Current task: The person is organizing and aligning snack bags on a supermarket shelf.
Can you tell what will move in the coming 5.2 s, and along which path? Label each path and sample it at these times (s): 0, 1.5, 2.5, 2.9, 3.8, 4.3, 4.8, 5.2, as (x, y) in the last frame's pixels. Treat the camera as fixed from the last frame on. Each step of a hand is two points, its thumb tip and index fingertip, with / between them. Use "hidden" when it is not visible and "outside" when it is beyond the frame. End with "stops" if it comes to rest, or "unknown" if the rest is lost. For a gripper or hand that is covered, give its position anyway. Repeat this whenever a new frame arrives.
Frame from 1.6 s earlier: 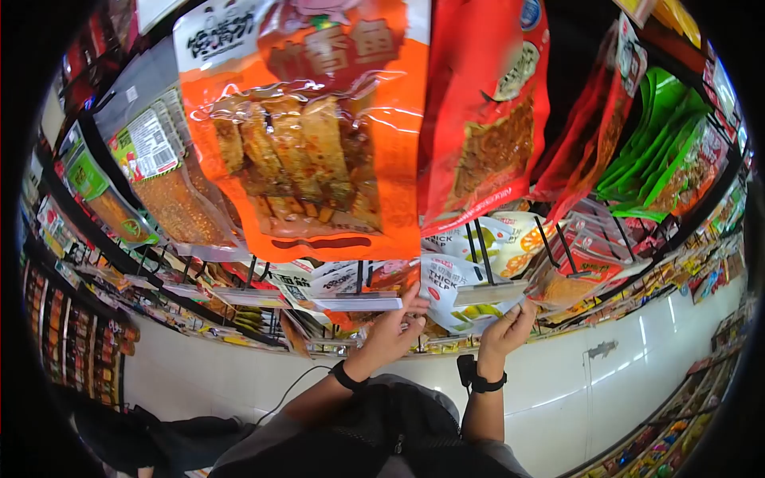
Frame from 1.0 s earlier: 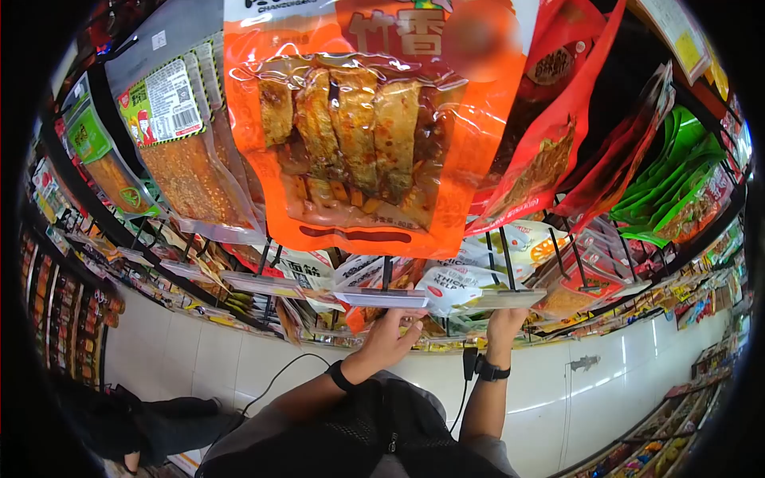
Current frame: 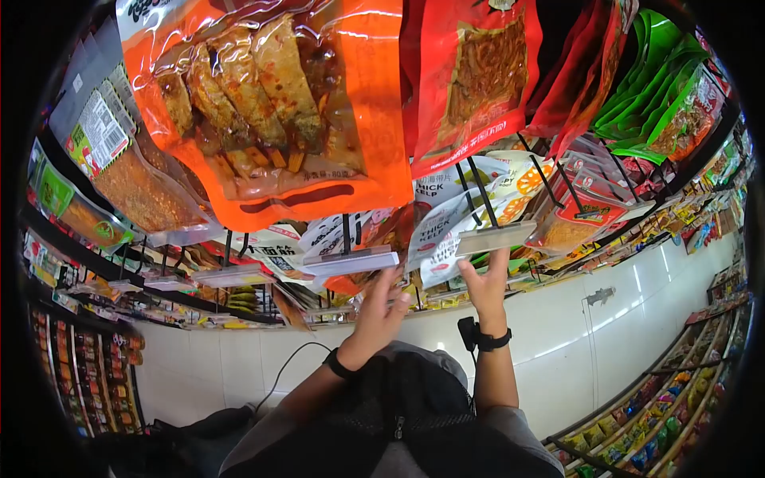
white thick kelp snack bag: (447, 243) (450, 254) (478, 254) (492, 253) stops
left hand: (405, 295)/(393, 262) (343, 253)/(375, 255) (326, 261)/(353, 262) (377, 289)/(400, 293) (455, 368)/(460, 362) (514, 430)/(516, 430) (548, 381)/(545, 380) (576, 235)/(552, 217)
right hand: (459, 259)/(491, 231) (478, 272)/(513, 261) (436, 270)/(444, 250) (505, 258)/(541, 246) (430, 358)/(417, 336) (530, 438)/(531, 435) (562, 416)/(559, 416) (579, 375)/(575, 375)

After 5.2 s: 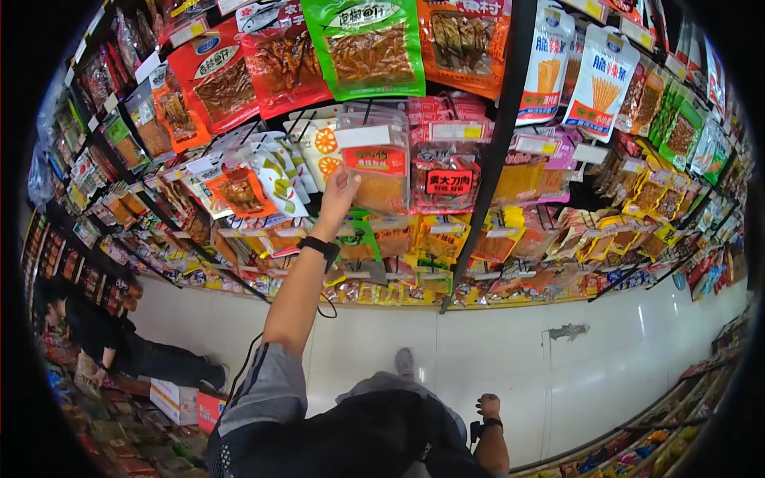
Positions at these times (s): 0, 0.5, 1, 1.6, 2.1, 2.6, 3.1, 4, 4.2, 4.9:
clear vermicelli snack bag with red label: (375, 167) (388, 190) (336, 249) (344, 247) (363, 253) (368, 185) (376, 175) (373, 165) stops
left hand: (357, 179)/(348, 170) (370, 203)/(376, 200) (355, 234)/(369, 240) (359, 235)/(375, 240) (356, 229)/(369, 234) (348, 166)/(350, 161) (354, 133)/(357, 140) (359, 187)/(352, 185) (399, 205)/(397, 201) (445, 199)/(426, 184)
right hand: (481, 395)/(479, 395) (485, 367)/(483, 368) (400, 283)/(396, 294) (379, 296)/(387, 305) (400, 263)/(401, 259) (383, 162)/(382, 162) (399, 158)/(400, 155) (408, 219)/(415, 201) (410, 217)/(415, 200) (480, 261)/(489, 246)

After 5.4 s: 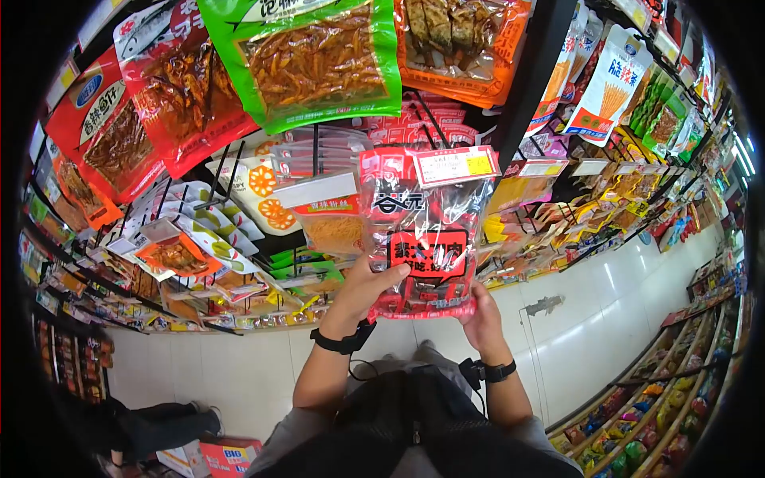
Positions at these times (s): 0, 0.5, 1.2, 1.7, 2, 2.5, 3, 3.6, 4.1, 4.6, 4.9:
red and clear spicy snack bag with black lettering: (423, 237) (414, 318) (466, 302) (422, 306) (413, 312) (416, 313) (417, 309) (408, 308) (437, 280) (436, 210) (444, 207)
left hand: (406, 269)/(401, 244) (388, 338)/(402, 337) (395, 325)/(404, 303) (380, 315)/(411, 311) (375, 316)/(405, 314) (375, 320)/(405, 318) (376, 313)/(408, 311) (374, 315)/(405, 312) (405, 275)/(382, 241) (410, 182)/(404, 187) (410, 173)/(411, 167)
right hand: (475, 298)/(460, 276) (440, 344)/(434, 327) (473, 339)/(472, 317) (445, 336)/(446, 317) (437, 340)/(436, 324) (439, 342)/(438, 324) (443, 338)/(441, 323) (438, 333)/(449, 306) (460, 272)/(451, 253) (452, 170)/(460, 160) (470, 169)/(471, 163)

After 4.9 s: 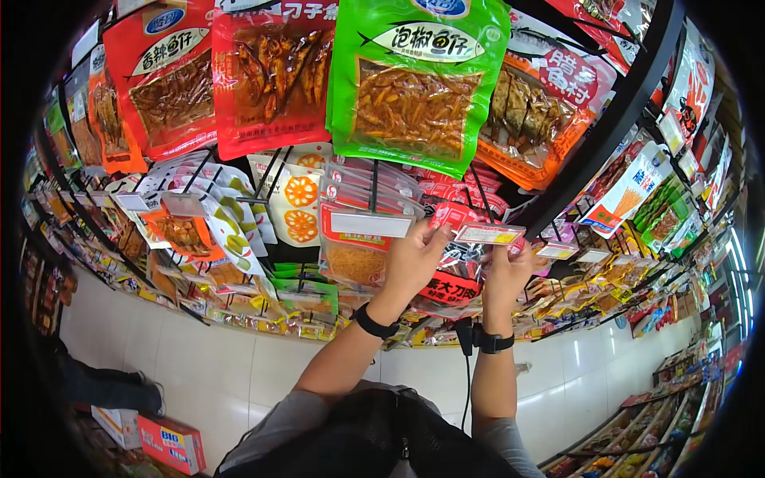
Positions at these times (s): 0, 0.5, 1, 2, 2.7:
red and clear spicy snack bag with black lettering: (461, 265) (450, 262) (450, 252) (442, 253) (442, 253)
left hand: (448, 230)/(447, 224) (464, 227)/(471, 214) (474, 211)/(473, 199) (424, 311)/(420, 289) (341, 294)/(350, 292)
right hand: (497, 238)/(498, 233) (489, 234)/(494, 230) (448, 272)/(467, 245) (437, 301)/(458, 281) (416, 326)/(425, 300)

